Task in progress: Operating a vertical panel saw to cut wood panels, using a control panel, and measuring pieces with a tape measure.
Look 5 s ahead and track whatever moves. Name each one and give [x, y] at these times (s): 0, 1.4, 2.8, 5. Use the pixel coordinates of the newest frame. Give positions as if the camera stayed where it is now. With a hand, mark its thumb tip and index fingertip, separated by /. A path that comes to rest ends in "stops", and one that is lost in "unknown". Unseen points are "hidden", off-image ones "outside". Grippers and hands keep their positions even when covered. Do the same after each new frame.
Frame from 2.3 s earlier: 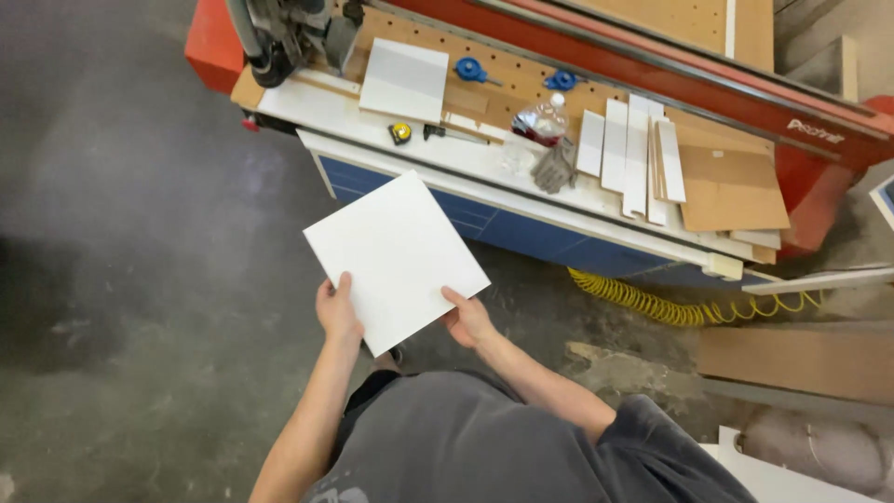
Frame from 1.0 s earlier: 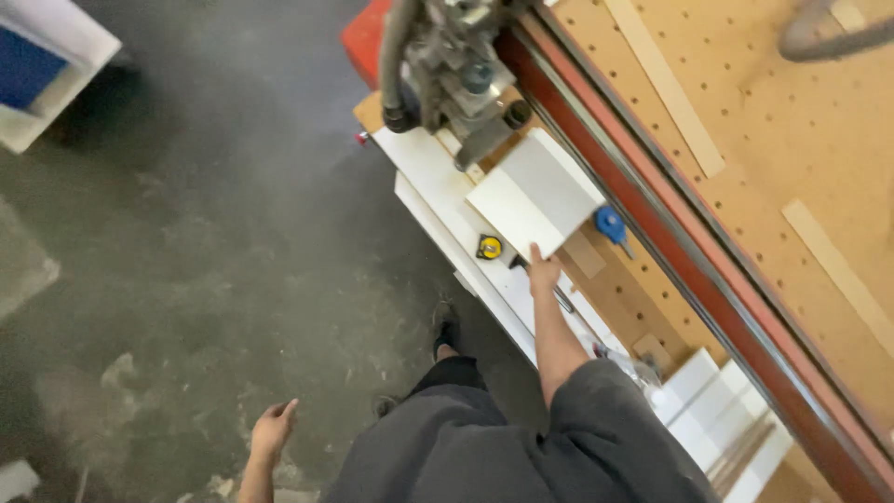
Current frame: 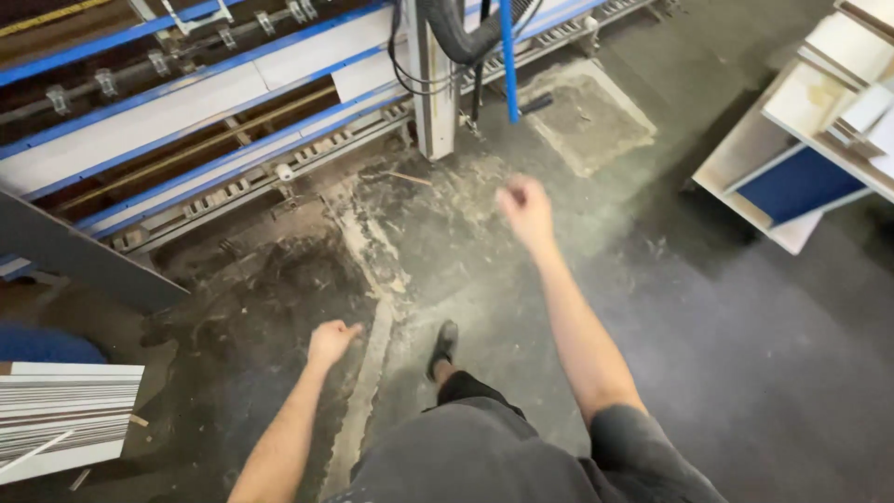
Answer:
blue saw carriage with lever handle: [508, 63] outside outside outside
left hand: [359, 330]/[349, 339] outside outside outside
right hand: [502, 195]/[514, 184] [475, 118]/[459, 133] [463, 158]/[450, 176] outside

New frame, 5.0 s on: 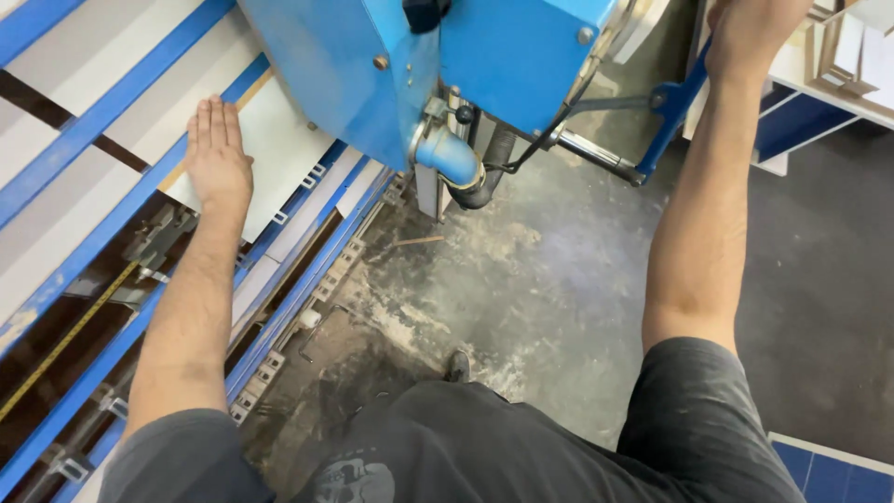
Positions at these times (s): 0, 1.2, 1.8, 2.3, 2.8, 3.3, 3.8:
white square panel: [265, 154] [251, 155] [261, 142] [241, 161] [238, 369] [501, 368] [745, 433]
blue saw carriage with lever handle: [433, 70] [438, 162] [487, 190] [482, 168] [410, 156] [480, 122] [480, 122]
left hand: [249, 156]/[226, 101] [237, 158]/[207, 101] [250, 147]/[227, 97] [217, 163]/[189, 171] [227, 430]/[193, 441] [450, 409]/[440, 411] [706, 394]/[687, 394]
right hand: outside [546, 200]/[550, 226] [627, 274]/[612, 292] [668, 204]/[660, 230] [556, 193]/[560, 194] [581, 297]/[550, 306] outside

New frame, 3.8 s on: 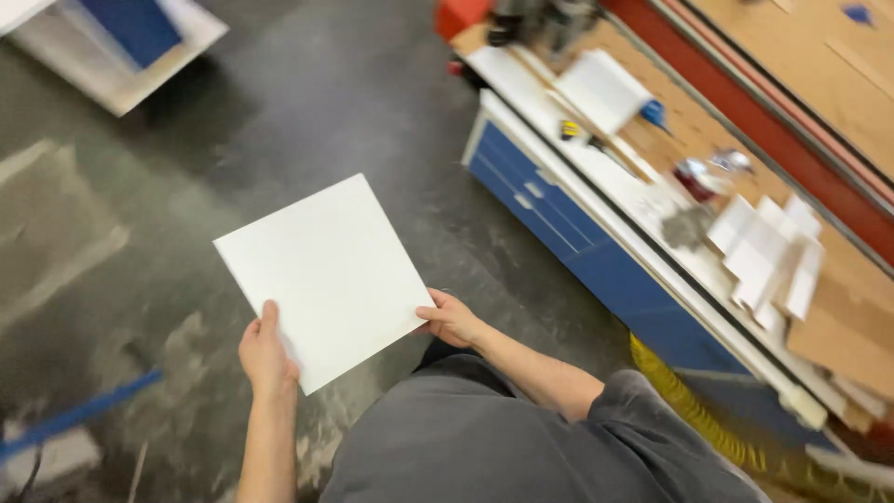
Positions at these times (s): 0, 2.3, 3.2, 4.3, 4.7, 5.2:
left hand: [270, 305]/[275, 315] outside outside outside outside [158, 306]/[176, 292]
right hand: [416, 310]/[408, 289] [321, 154]/[338, 156] outside outside outside outside

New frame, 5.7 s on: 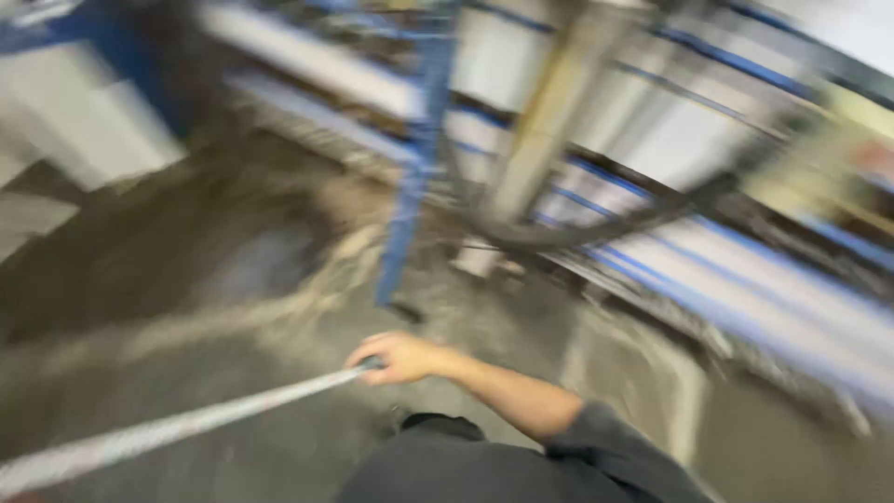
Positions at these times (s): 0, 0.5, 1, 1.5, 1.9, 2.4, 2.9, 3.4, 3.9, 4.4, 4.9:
dark grey tape measure: [372, 363] [233, 402] outside outside outside outside outside outside outside outside outside
left hand: [36, 428]/[11, 425] outside outside outside outside outside outside outside outside outside outside
right hand: [363, 379]/[347, 368] [277, 392]/[265, 402] [49, 493]/outside outside outside outside outside outside outside outside outside

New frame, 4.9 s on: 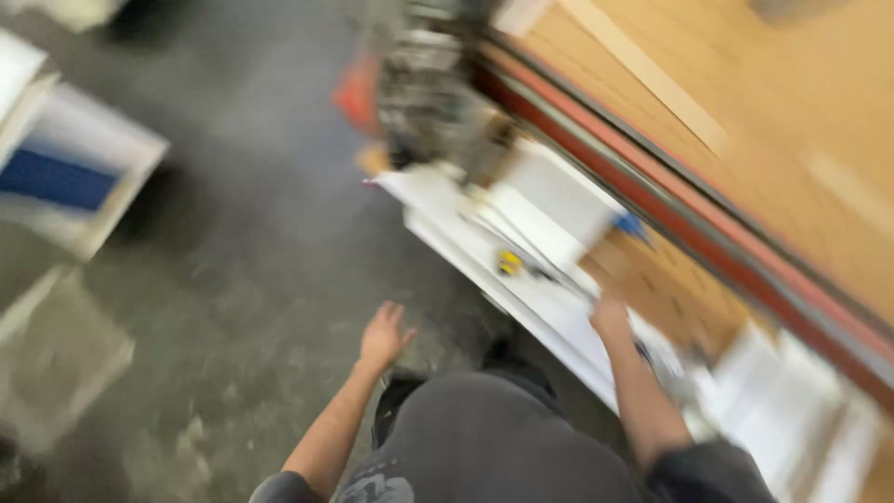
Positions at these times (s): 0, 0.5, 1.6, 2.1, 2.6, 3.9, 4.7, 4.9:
dark grey tape measure: [603, 307] [314, 354] outside outside outside outside outside outside
left hand: [414, 330]/[401, 308] [245, 386]/[260, 372] outside outside outside outside outside outside
right hand: [597, 311]/[602, 301] [328, 358]/[319, 353] outside outside outside outside outside outside

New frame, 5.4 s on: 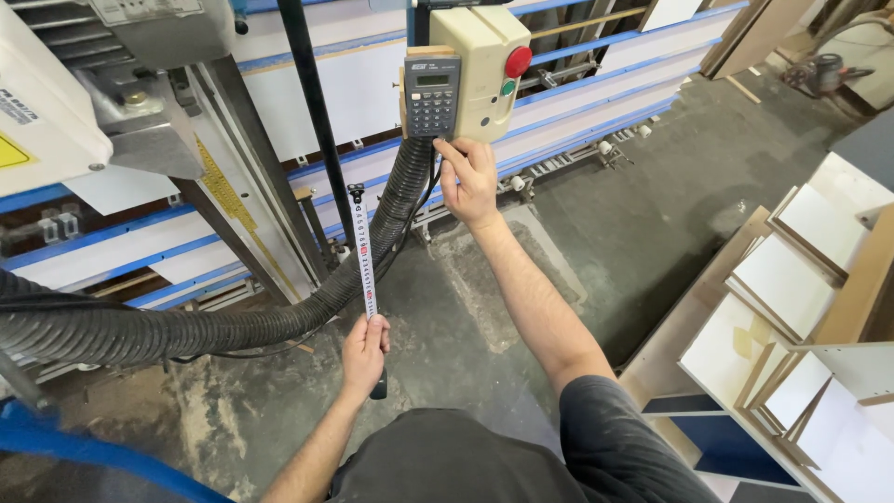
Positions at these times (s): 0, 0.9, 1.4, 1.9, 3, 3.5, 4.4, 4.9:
dark grey tape measure: [377, 387] [380, 387] [394, 379] [417, 396] outside outside outside outside
left hand: [376, 316]/[388, 330] [378, 316]/[389, 331] [386, 309]/[401, 317] [376, 332]/[392, 324] outside outside outside outside
right hand: [445, 160]/[434, 141] [442, 160]/[431, 142] [432, 255]/[407, 255] [410, 396]/[392, 386] outside outside outside outside

